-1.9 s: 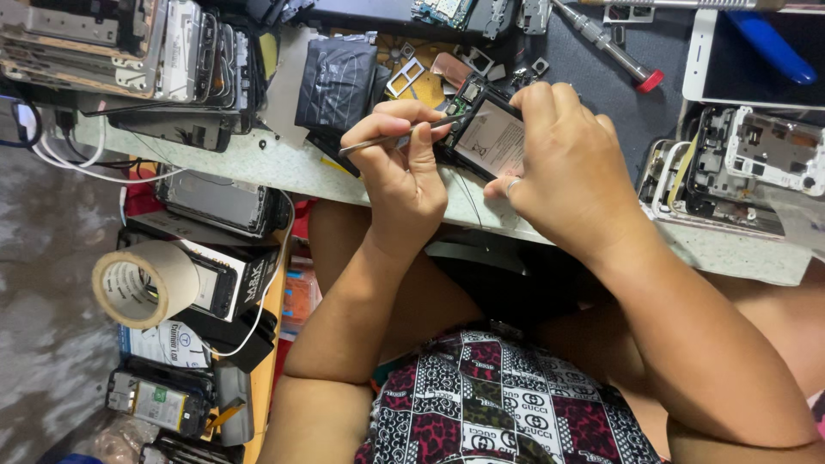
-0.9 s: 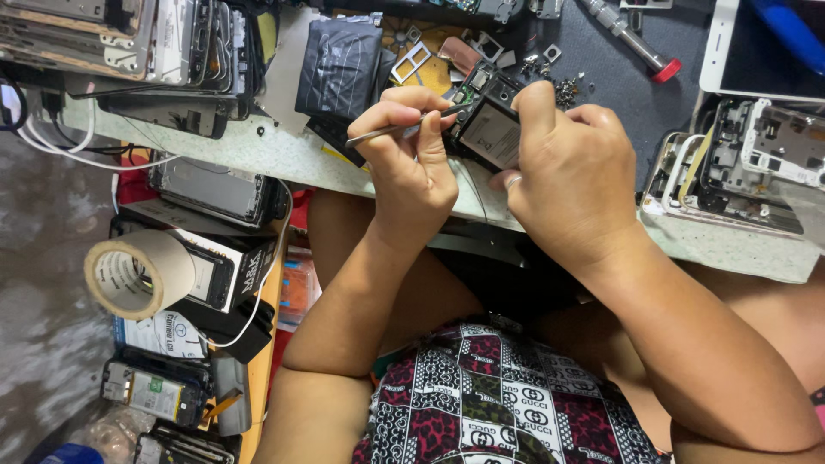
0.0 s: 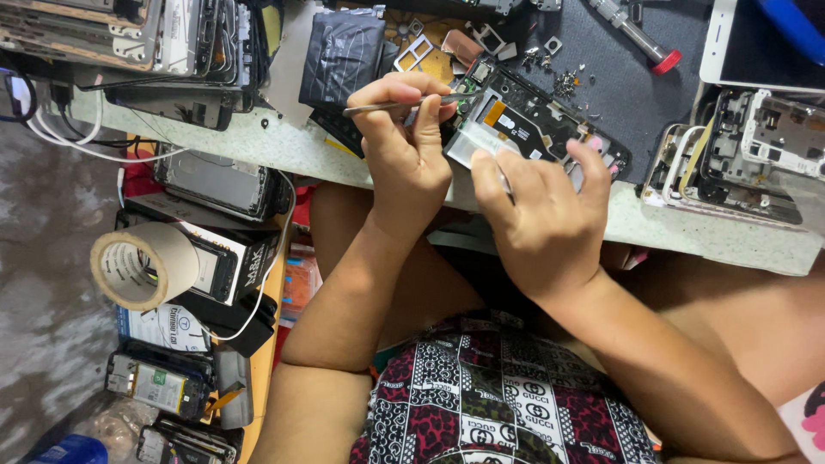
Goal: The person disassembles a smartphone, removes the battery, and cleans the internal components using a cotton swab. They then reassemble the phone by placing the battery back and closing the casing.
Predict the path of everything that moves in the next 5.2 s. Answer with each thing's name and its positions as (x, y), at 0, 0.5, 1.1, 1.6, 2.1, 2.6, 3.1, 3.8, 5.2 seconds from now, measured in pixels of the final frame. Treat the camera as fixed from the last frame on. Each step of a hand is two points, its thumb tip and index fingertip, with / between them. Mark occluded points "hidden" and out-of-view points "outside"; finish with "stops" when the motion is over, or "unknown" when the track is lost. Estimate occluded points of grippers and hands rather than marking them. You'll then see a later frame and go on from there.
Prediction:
phone battery with grey label: (483, 152) (483, 175) (481, 177) (506, 145) (484, 147) (485, 146) (559, 124) (631, 85) (615, 148)
thin metal pry tool: (410, 103) (406, 99) (404, 102) (396, 112) (402, 116) (409, 115) (409, 120) hidden hidden
left hand: (436, 97)/(409, 93) (434, 101)/(408, 92) (431, 97)/(412, 94) (422, 103)/(398, 97) (431, 103)/(410, 102) (437, 100)/(418, 100) (438, 106)/(418, 108) (452, 113)/(472, 97) (605, 185)/(547, 74)
right hand: (494, 176)/(482, 157) (506, 210)/(487, 187) (508, 204)/(485, 180) (517, 161)/(519, 123) (487, 167)/(501, 167) (482, 165)/(509, 168) (573, 100)/(571, 117) (684, 78)/(664, 52) (657, 136)/(639, 135)

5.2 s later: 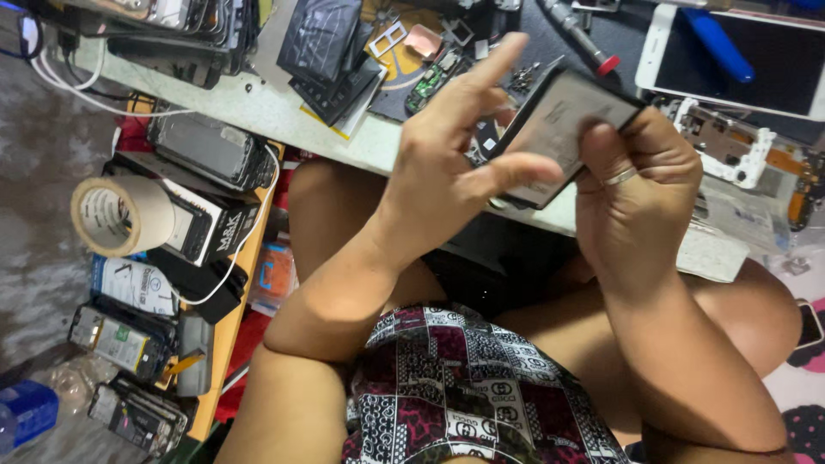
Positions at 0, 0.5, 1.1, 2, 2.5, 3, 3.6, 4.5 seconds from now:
opened black smartphone frame: (487, 119) (487, 119) (487, 119) (487, 119) (505, 115) (541, 100) (574, 72) (561, 105)
phone battery with grey label: (565, 135) (546, 150) (455, 120) (330, 30) stops
thin metal pry tool: hidden (449, 137) hidden hidden (423, 165) (422, 132) (422, 81) hidden
left hand: (549, 165)/(505, 55) (481, 143)/(461, 145) (493, 199)/(468, 124) (382, 119)/(393, 106) (483, 174)/(491, 152) (465, 125)/(504, 29) (570, 137)/(511, 60) (512, 84)/(537, 53)
right hand: (607, 132)/(592, 130) (559, 174)/(567, 133) (480, 195)/(488, 163) (567, 158)/(577, 131) (520, 206)/(538, 132) (554, 171)/(584, 115) (652, 121)/(584, 52) (620, 85)/(560, 98)

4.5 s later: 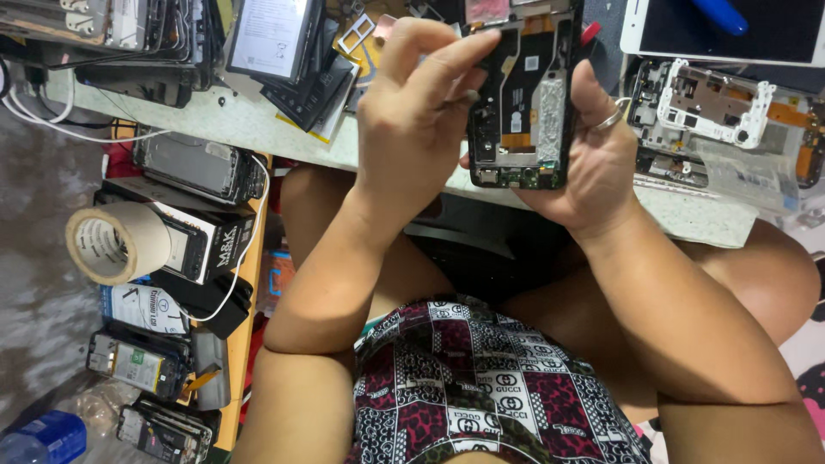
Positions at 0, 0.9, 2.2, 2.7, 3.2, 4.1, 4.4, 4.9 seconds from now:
opened black smartphone frame: (521, 90) (525, 108) (545, 115) (486, 95) (480, 93) (557, 105) (549, 121) (483, 139)
thin metal pry tool: hidden hidden (392, 74) (377, 116) (387, 135) (457, 223) (423, 214) (354, 161)
black flex cable with orange ends: (521, 88) (516, 118) (427, 39) (417, 56) stops
left hand: (471, 72)/(488, 36) (506, 66)/(510, 53) (397, 83)/(391, 48) (441, 114)/(434, 87) (442, 113)/(420, 84) (505, 207)/(501, 168) (427, 168)/(456, 135) (403, 142)/(422, 111)
right hand: (587, 56)/(525, 78) (572, 76)/(512, 82) (550, 145)/(556, 53) (510, 135)/(542, 53) (531, 117)/(545, 56) (615, 133)/(533, 52) (626, 160)/(640, 17) (501, 206)/(504, 145)

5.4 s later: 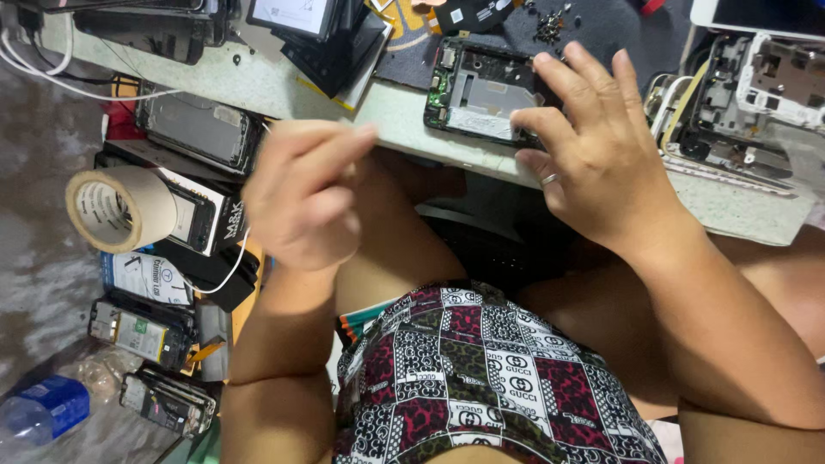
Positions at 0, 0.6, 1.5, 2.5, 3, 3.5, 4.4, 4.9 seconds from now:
opened black smartphone frame: (516, 97) (535, 82) (522, 92) (520, 86) stops
thin metal pry tool: (373, 138) (372, 141) (376, 154) (381, 175) (366, 129) (351, 84) (348, 93) (371, 127)
left hand: (372, 162)/(363, 122) (400, 120)/(388, 133) (413, 132)/(388, 135) (421, 135)/(402, 135) (428, 117)/(422, 110) (385, 71)/(358, 66) (385, 81)/(352, 75) (416, 115)/(382, 111)
right hand: (530, 159)/(523, 117) (501, 132)/(502, 108) (486, 138)/(504, 86) (487, 134)/(505, 91) (485, 134)/(500, 90) (486, 136)/(501, 92) (485, 133)/(491, 83) (491, 132)/(467, 96)

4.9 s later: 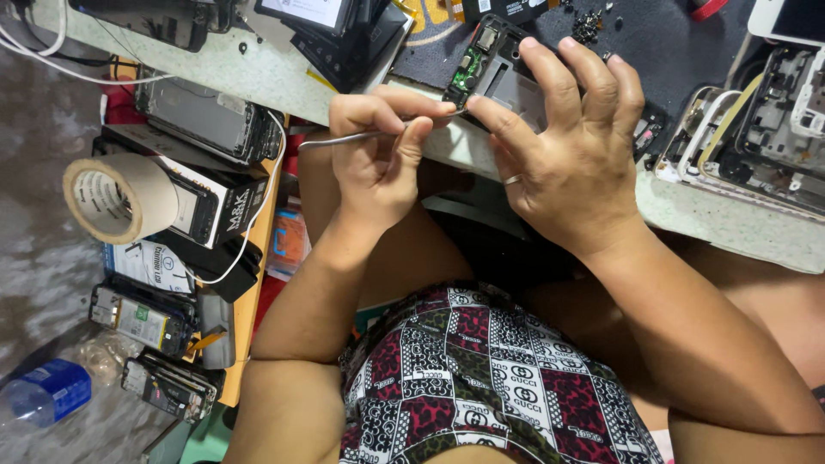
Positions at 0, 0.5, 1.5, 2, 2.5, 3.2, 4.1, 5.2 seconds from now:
opened black smartphone frame: (539, 90) (540, 90) (547, 90) (544, 95) (524, 112) (522, 118) (533, 111) (531, 112)
thin metal pry tool: (380, 131) (364, 137) (361, 127) (363, 118) (387, 154) (421, 169) (422, 178) (393, 154)
left hand: (426, 121)/(392, 115) (408, 128)/(372, 120) (397, 109)/(363, 105) (390, 105)/(375, 97) (430, 128)/(413, 120) (455, 139)/(443, 131) (454, 150)/(445, 147) (444, 133)/(430, 128)
right hand: (503, 139)/(480, 102) (502, 138)/(486, 109) (500, 135)/(477, 107) (494, 135)/(506, 106) (490, 156)/(533, 73) (483, 162)/(535, 76) (484, 154)/(495, 103) (469, 164)/(493, 105)

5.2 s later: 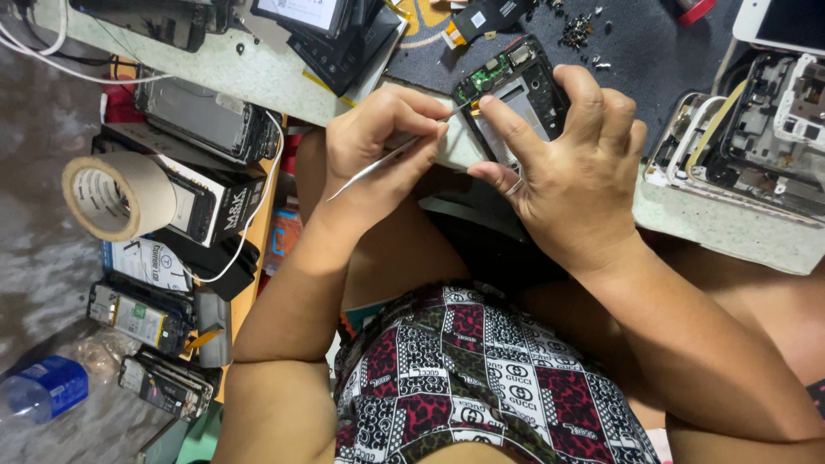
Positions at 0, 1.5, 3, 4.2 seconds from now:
thin metal pry tool: (393, 153) (447, 188) (457, 179) (431, 156)
left hand: (444, 133)/(430, 128) (466, 158)/(465, 151) (469, 148)/(470, 145) (459, 123)/(458, 121)
right hand: (468, 164)/(491, 106) (475, 161)/(494, 108) (488, 158)/(491, 107) (502, 151)/(488, 105)

